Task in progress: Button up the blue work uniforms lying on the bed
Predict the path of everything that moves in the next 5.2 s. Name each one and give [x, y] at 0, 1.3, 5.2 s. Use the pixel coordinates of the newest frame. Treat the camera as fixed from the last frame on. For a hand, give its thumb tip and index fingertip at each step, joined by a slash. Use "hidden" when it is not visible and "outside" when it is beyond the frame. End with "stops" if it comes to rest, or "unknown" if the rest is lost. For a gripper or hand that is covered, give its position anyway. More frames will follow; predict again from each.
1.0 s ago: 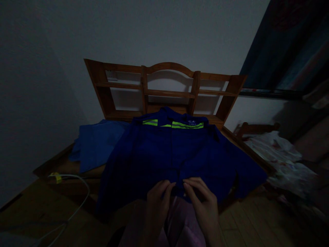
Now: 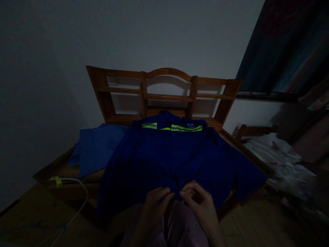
left hand: [172, 193]/[173, 197] [181, 188]/[178, 200] [153, 133]/[166, 139]
right hand: [182, 192]/[184, 194] [186, 191]/[185, 191] [166, 148]/[171, 128]

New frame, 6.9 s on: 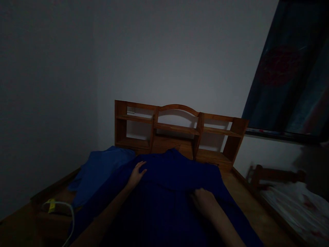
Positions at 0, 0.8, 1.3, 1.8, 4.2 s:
right hand: [192, 192]/[192, 194] [149, 186]/[149, 176] [150, 186]/[151, 174] [139, 173]/[162, 146] [201, 184]/[205, 178]

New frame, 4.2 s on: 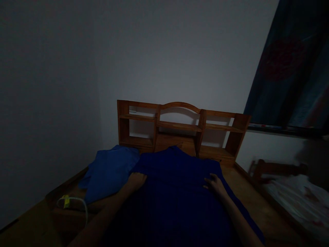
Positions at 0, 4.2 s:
dark blue work jacket with reflective stripes: [176, 196] [184, 194]
left hand: [146, 178]/[147, 179] [125, 198]/[119, 193]

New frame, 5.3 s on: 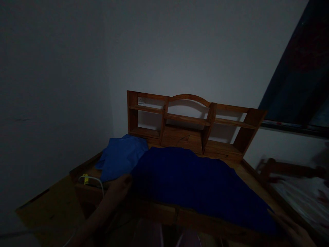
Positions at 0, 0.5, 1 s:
left hand: [131, 181]/[132, 181] [128, 175]/[126, 170] [153, 165]/[152, 158]

